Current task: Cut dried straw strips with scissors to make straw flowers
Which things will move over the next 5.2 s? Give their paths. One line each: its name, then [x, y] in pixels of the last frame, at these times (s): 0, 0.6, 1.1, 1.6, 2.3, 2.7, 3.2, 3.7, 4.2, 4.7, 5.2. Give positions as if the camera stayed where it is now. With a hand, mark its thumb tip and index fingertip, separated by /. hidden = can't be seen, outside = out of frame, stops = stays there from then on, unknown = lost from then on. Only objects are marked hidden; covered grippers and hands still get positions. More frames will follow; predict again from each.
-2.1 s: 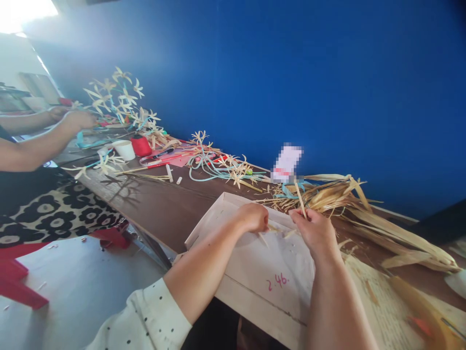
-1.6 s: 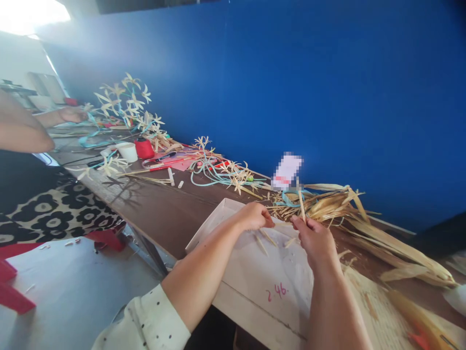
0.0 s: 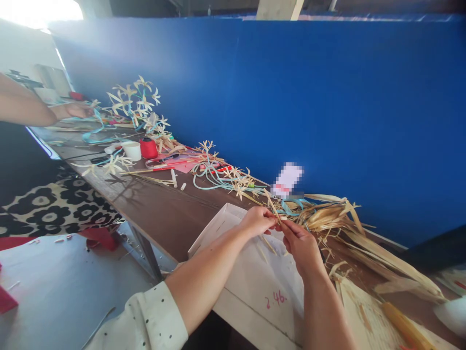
long flat straw strip: [274, 207] [274, 203] [275, 204] [276, 204] [273, 204] [289, 209] [327, 202] [324, 203] [317, 201] [311, 201] [308, 203]
small folded straw piece: [279, 221] [280, 218] [278, 215] [278, 216] [276, 218] [279, 220] [286, 243] hidden hidden hidden hidden
left hand: [281, 220]/[278, 222] [281, 216]/[280, 224] [279, 216]/[277, 223] [277, 215]/[278, 223] [275, 215]/[275, 222] [277, 219]/[276, 225] [282, 238]/[279, 240] [270, 232]/[272, 232] [263, 235]/[266, 239] [268, 239]/[269, 241] [271, 232]/[272, 233]

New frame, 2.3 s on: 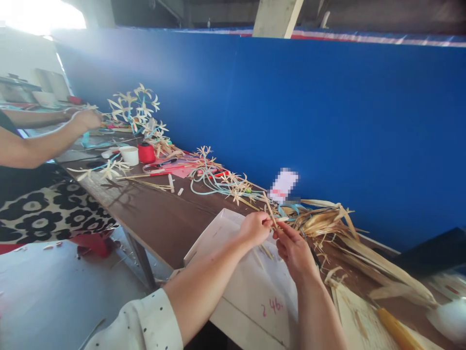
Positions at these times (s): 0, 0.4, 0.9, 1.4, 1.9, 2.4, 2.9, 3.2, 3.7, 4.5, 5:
long flat straw strip: [270, 210] [286, 214] [322, 208] [319, 209] [313, 208] [307, 207] [303, 209] [293, 216] [302, 214] [292, 210] [292, 209]
small folded straw piece: [273, 224] [276, 226] [283, 249] hidden hidden hidden hidden hidden hidden hidden hidden
small folded straw piece: hidden hidden hidden hidden hidden hidden hidden [277, 232] [275, 232] [279, 222] [278, 225]
left hand: [272, 221]/[272, 228] [274, 225]/[273, 231] [279, 244]/[276, 246] [267, 238]/[269, 238] [260, 241]/[263, 245] [265, 245]/[266, 247] [268, 238]/[269, 239] [272, 232]/[272, 232] [270, 244]/[271, 231] [275, 223]/[273, 225] [276, 226]/[274, 225]
right hand: [279, 230]/[276, 221] [294, 229]/[294, 222] [316, 227]/[320, 221] [315, 227]/[317, 221] [310, 226]/[310, 220] [306, 226]/[306, 221] [303, 226]/[301, 222] [286, 229]/[284, 230] [290, 230]/[290, 224] [282, 230]/[282, 224] [284, 229]/[283, 227]

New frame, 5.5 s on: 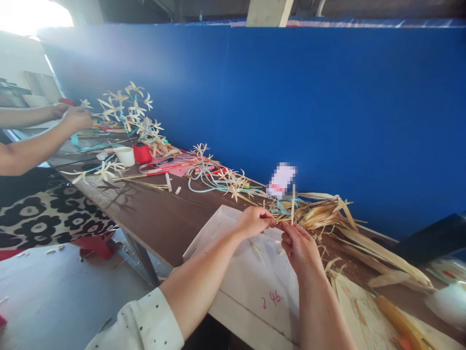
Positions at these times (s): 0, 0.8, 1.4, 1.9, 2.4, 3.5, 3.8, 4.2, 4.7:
long flat straw strip: [293, 205] [303, 207] [306, 208] [280, 204] [269, 210] [270, 204] [275, 207] [284, 207] [276, 206]
left hand: [276, 220]/[274, 223] [278, 225]/[281, 221] [278, 221]/[279, 222] [270, 210]/[267, 210] [273, 218]/[271, 218] [271, 219]/[270, 224] stops
right hand: [284, 223]/[284, 225] [288, 222]/[289, 223] [286, 223]/[288, 222] [287, 219]/[281, 216] [278, 225]/[275, 218] [282, 223]/[278, 214] [286, 223]/[282, 214] [288, 222]/[285, 212] [284, 222]/[281, 215]

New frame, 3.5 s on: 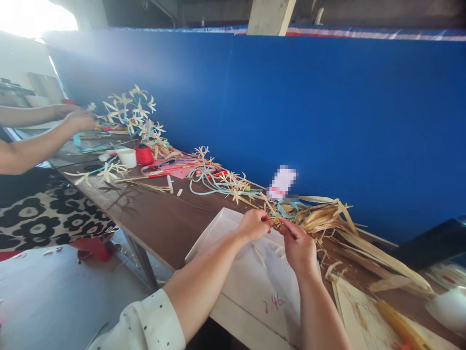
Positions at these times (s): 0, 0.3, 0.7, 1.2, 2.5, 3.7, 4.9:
long flat straw strip: [272, 207] [277, 210] [285, 211] [277, 210] [268, 208] [301, 208] [280, 210]
right hand: [283, 226]/[279, 217] [287, 226]/[283, 218] [290, 225]/[286, 215] [285, 225]/[282, 218] [278, 228]/[274, 221] [300, 226]/[302, 216] [287, 225]/[285, 220]

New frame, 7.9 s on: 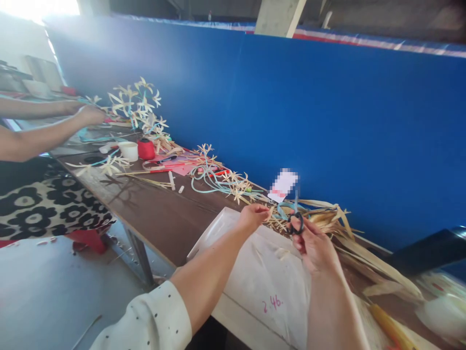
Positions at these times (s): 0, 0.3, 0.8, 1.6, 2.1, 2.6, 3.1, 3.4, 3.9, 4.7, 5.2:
black-handled scissors: [296, 217] [286, 228] [282, 235] [281, 234] [285, 232] [314, 239] [317, 244] [316, 247] [313, 249] stops
small folded straw piece: [272, 210] [273, 208] [272, 209] [272, 208] [271, 209] [274, 210] [277, 217] [279, 230] [280, 238] hidden hidden
left hand: [271, 212]/[270, 213] [272, 208]/[271, 211] [272, 209]/[271, 210] [271, 209]/[270, 210] [272, 209]/[271, 210] [274, 213]/[272, 212] [277, 224]/[277, 220] [279, 234]/[279, 231] [279, 243]/[280, 241] [276, 243]/[278, 243] [276, 236]/[277, 237]
right hand: [294, 224]/[292, 215] [285, 233]/[283, 221] [280, 236]/[277, 226] [279, 236]/[277, 227] [283, 234]/[283, 225] [305, 238]/[315, 239] [316, 248]/[322, 250] [315, 251]/[319, 252] [314, 256]/[320, 253] [314, 257]/[315, 253] [314, 256]/[316, 255]

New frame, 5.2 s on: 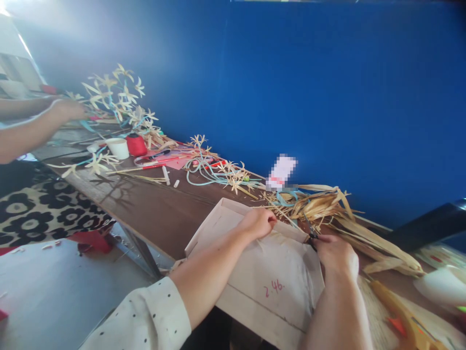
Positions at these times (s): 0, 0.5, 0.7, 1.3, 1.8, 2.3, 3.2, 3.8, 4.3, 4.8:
long flat straw strip: hidden hidden hidden hidden [290, 219] [287, 214] [318, 182] [316, 188] [293, 197] [297, 198]
black-handled scissors: [312, 233] [311, 239] [313, 241] [313, 242] hidden hidden hidden hidden [331, 256] [331, 256]
short straw piece: hidden hidden hidden hidden [260, 243] [260, 243] [260, 242] [263, 235] [273, 215] [278, 214]
left hand: [276, 223]/[277, 223] [274, 219]/[274, 221] [275, 219]/[275, 221] [275, 220]/[274, 222] [271, 216]/[271, 218] [256, 237]/[260, 234] [256, 238]/[259, 236] [257, 235]/[259, 235] [271, 214]/[269, 213] [276, 215]/[274, 212]
right hand: [314, 239]/[317, 238] [317, 241]/[316, 236] [321, 246]/[318, 237] [322, 246]/[318, 240] [304, 220]/[306, 217] [299, 221]/[298, 218] [308, 214]/[308, 205] [302, 219]/[304, 214] [283, 220]/[282, 216] [282, 216]/[282, 216]

